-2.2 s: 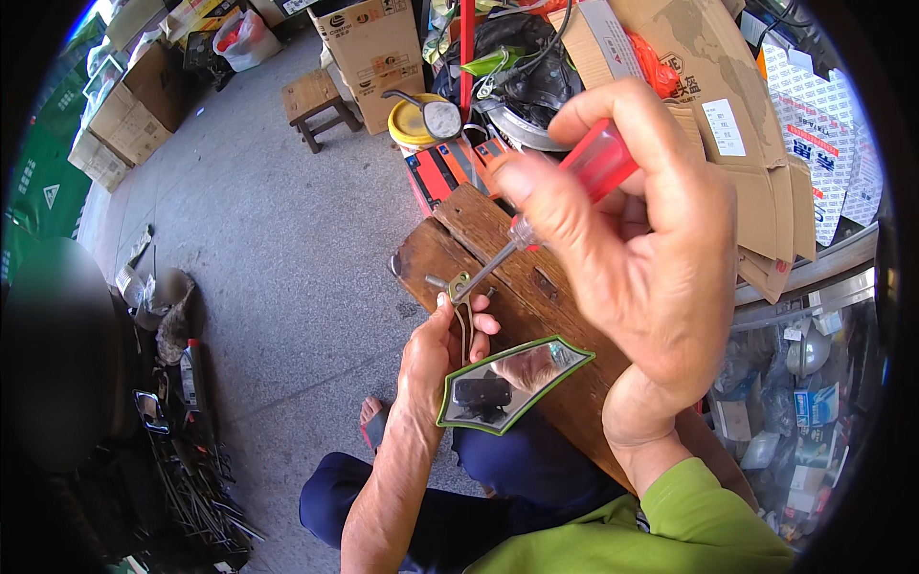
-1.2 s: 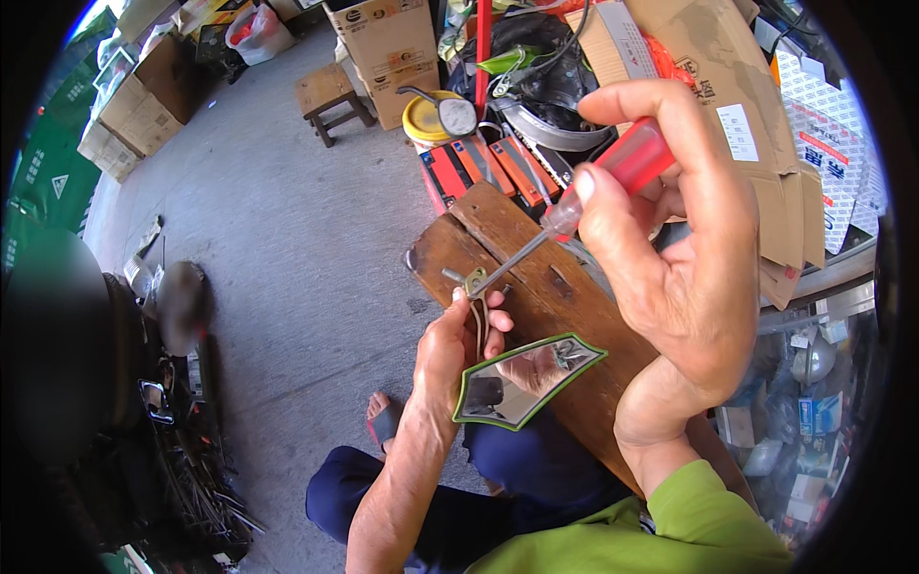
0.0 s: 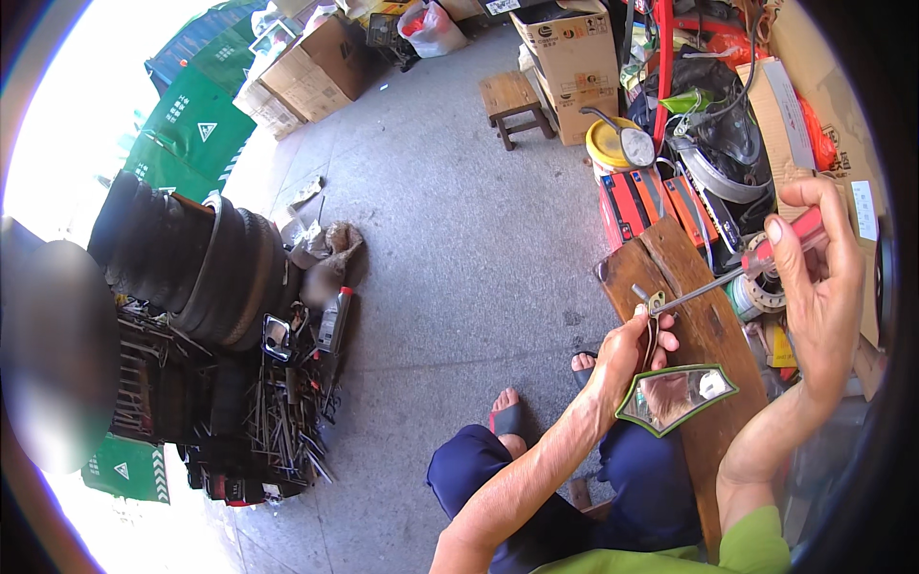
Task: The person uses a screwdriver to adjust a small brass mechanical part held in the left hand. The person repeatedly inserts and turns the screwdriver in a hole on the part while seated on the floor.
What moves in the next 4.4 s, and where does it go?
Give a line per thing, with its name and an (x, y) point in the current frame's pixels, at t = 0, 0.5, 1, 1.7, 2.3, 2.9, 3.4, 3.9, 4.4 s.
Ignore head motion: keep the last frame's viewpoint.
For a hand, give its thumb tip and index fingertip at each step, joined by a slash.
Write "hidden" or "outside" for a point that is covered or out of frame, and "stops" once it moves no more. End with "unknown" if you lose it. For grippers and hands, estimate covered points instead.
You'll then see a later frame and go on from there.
brass oval clamp plate: (656, 303) (646, 305) stops
silver ball-head bolt: (640, 293) (620, 297) (603, 297) stops
right hand: (775, 220)/(784, 192) (775, 238)/(774, 201) (778, 246)/(780, 198) (763, 223)/(776, 188) (757, 222)/(779, 189) (784, 226)/(802, 193) (770, 211)/(785, 194) (763, 236)/(778, 221) (757, 237)/(770, 232)

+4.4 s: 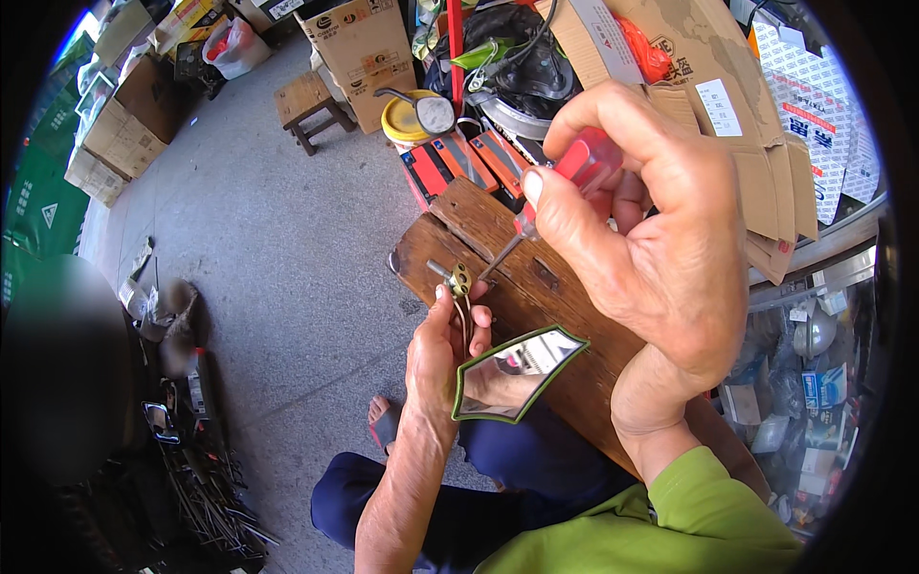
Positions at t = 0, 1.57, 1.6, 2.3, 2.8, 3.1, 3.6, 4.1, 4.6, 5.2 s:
red-handled screwdriver: (528, 222) (653, 207) (656, 216) (653, 360) (599, 340) (598, 344) (597, 331) stops
green-framed mirror with metal stem: (513, 373) (522, 365) (523, 362) (396, 365) (255, 356) (227, 403) (315, 534) (335, 483) hidden hidden
brass oval clamp plate: (459, 278) (477, 267) stops
silver ball-head bolt: (439, 270) (466, 247) (466, 247) (395, 240) (344, 237) (315, 235) (315, 235) (315, 235) hidden hidden
left hand: (436, 289)/(480, 288) (456, 292)/(489, 295) (455, 292)/(489, 296) (293, 278)/(336, 278) (174, 340)/(205, 330) (162, 398)/(185, 386) (239, 514)/(254, 507) (274, 529)/(293, 520) (260, 426)/(280, 424) (289, 467)/(316, 464)
right hand: (550, 173)/(570, 161) (709, 142)/(726, 118) (727, 148)/(743, 121) (620, 300)/(638, 305) (549, 298)/(574, 271) (546, 295)/(573, 269) (396, 318)/(423, 286) (345, 253)/(346, 250) (304, 235)/(291, 228) (319, 289)/(321, 287)

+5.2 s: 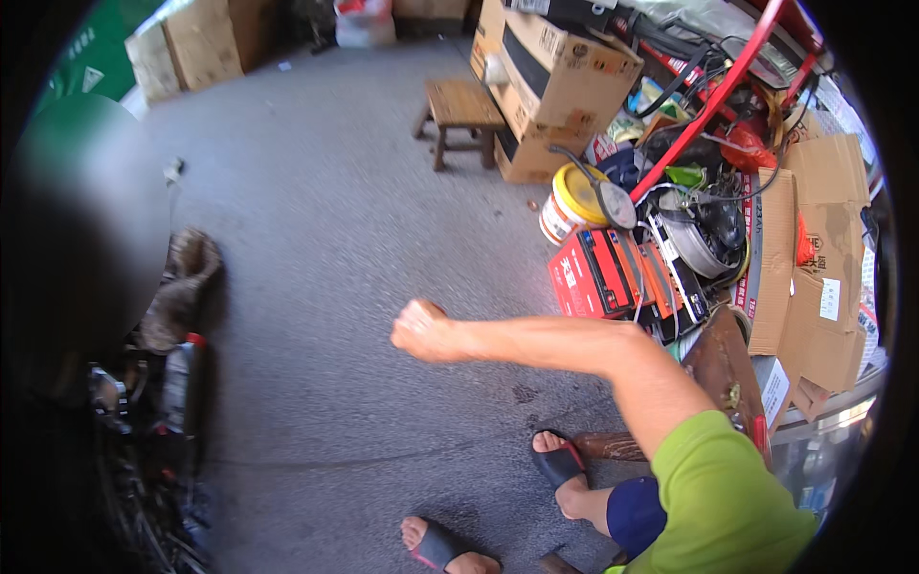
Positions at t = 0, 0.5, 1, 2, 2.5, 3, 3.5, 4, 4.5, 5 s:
green-framed mirror with metal stem: hidden outside outside outside (690, 539) (693, 525) (696, 524) (705, 513) stops
silver ball-head bolt: hidden (583, 444) (667, 558) (643, 540) (671, 442) (696, 432) (696, 435) (695, 437) (693, 438) (680, 436)
left hand: outside outside outside (660, 559)/(673, 531) (694, 466)/(695, 458) (707, 451)/(699, 465) (694, 466)/(693, 478) stops
right hand: (419, 339)/(422, 338) (619, 454)/(628, 433) (696, 568)/(665, 550) (682, 544)/(676, 526) (702, 443)/(692, 427) (720, 432)/(713, 417) (714, 445)/(712, 440) (714, 444)/(718, 439) (716, 442)/(716, 436) (735, 413)/(732, 404)

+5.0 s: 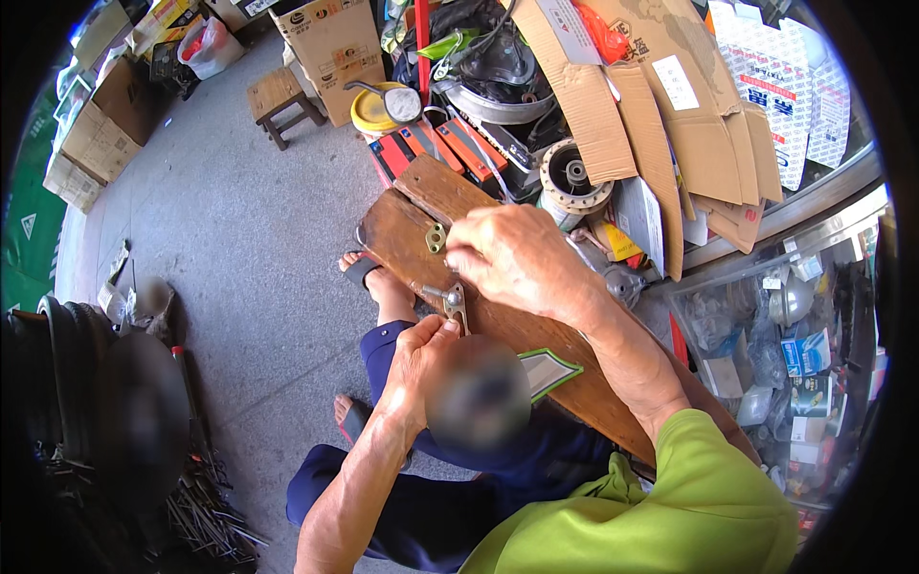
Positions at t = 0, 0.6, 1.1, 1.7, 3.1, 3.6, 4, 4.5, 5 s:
green-framed mirror with metal stem: (523, 379) (495, 393) (496, 389) (507, 390) (288, 464) (280, 504) (307, 485) (386, 431) (461, 431)
brass oval clamp plate: (435, 238) (434, 228) (510, 182) (428, 305) (338, 349) (300, 327) (271, 309) (272, 223) (422, 193)
silver ball-head bolt: (439, 294) (439, 297) (439, 296) (447, 290) (202, 409) (210, 450) (216, 416) (270, 330) (373, 307)
left hand: (451, 321)/(466, 333) (452, 323)/(466, 340) (452, 318)/(468, 333) (458, 316)/(477, 330) (223, 427)/(244, 429) (228, 466)/(247, 466) (239, 438)/(261, 442) (303, 362)/(329, 375) (398, 347)/(416, 354)
right hand: (457, 258)/(465, 248) (438, 238)/(426, 217) (562, 162)/(470, 158) (469, 313)/(456, 279) (323, 319)/(324, 318) (364, 347)/(365, 345) (273, 315)/(269, 308) (314, 216)/(268, 189) (457, 190)/(401, 169)

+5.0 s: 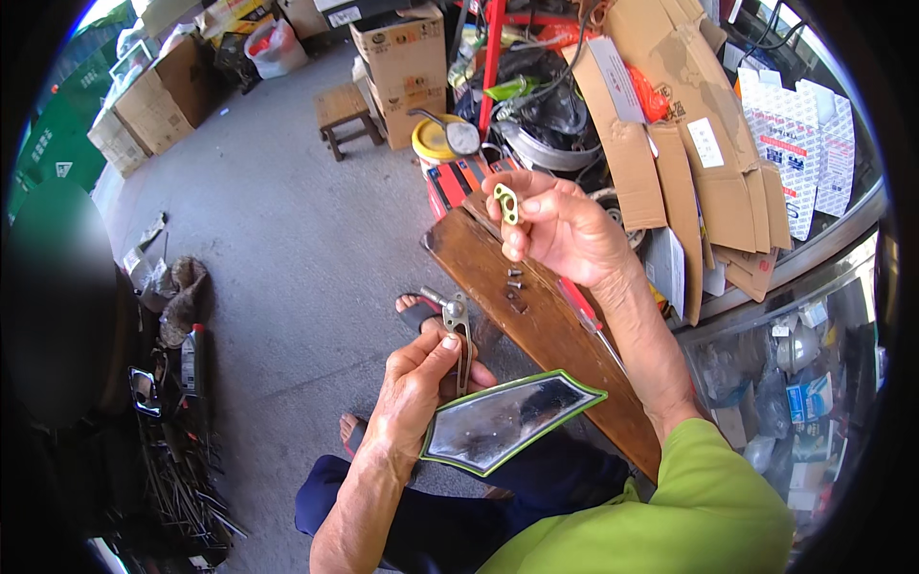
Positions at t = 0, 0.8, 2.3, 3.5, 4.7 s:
green-framed mirror with metal stem: (503, 422) (526, 434) (520, 427) (524, 434) (509, 455)
brass oval clamp plate: (507, 204) (501, 333) (498, 330) (485, 330) (470, 341)
silver ball-head bolt: (439, 300) hidden (484, 313) (459, 323) (444, 334)
left hand: (457, 338)/(471, 348) (497, 342)/(514, 358) (503, 344)/(496, 347) (482, 331)/(483, 337) (464, 344)/(471, 351)
right hand: (533, 206)/(488, 184) (521, 327)/(487, 321) (509, 319)/(487, 289) (496, 315)/(476, 310) (515, 283)/(518, 277)

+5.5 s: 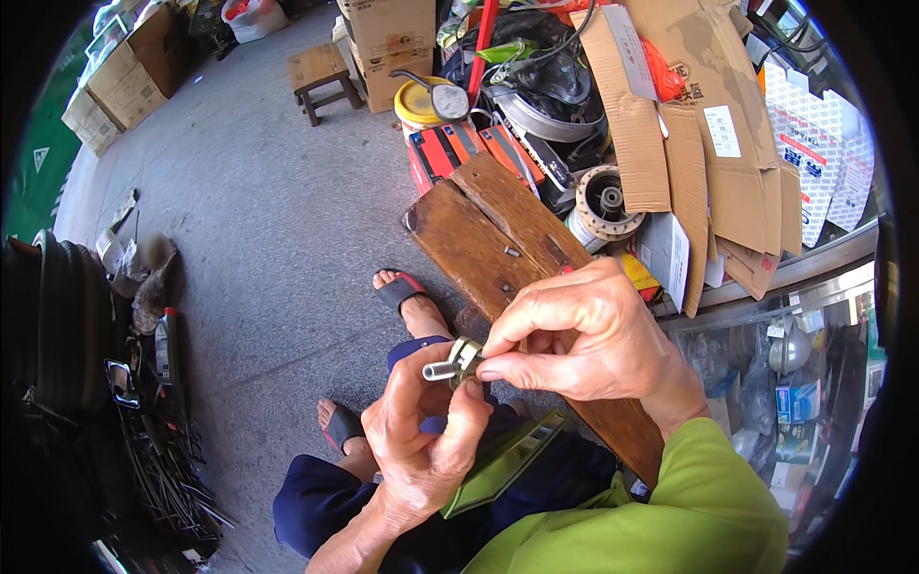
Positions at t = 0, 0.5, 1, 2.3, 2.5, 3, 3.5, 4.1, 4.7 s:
green-framed mirror with metal stem: (505, 459) (502, 453) (506, 482) (485, 467) (487, 466) (482, 466) (492, 467) (505, 477) (502, 460)
brass oval clamp plate: (462, 359) (464, 364) (451, 355) (439, 332) (445, 331) (437, 329) (457, 336) (468, 364) (473, 355)
silver ball-head bolt: (441, 370) (444, 385) (426, 357) (414, 328) (421, 325) (412, 324) (430, 329) (445, 338) (461, 344)
left hand: (464, 378)/(457, 354) (471, 394)/(446, 361) (459, 368)/(463, 349) (429, 343)/(451, 346) (431, 344)/(457, 340) (424, 341)/(449, 337) (443, 348)/(460, 343) (445, 361)/(484, 355) (455, 372)/(491, 341)
right hand: (498, 371)/(508, 351) (486, 390)/(500, 366) (479, 369)/(480, 347) (482, 289)/(470, 277) (469, 314)/(457, 304) (504, 246)/(500, 239) (485, 306)/(477, 290) (483, 353)/(468, 334) (495, 352)/(475, 325)

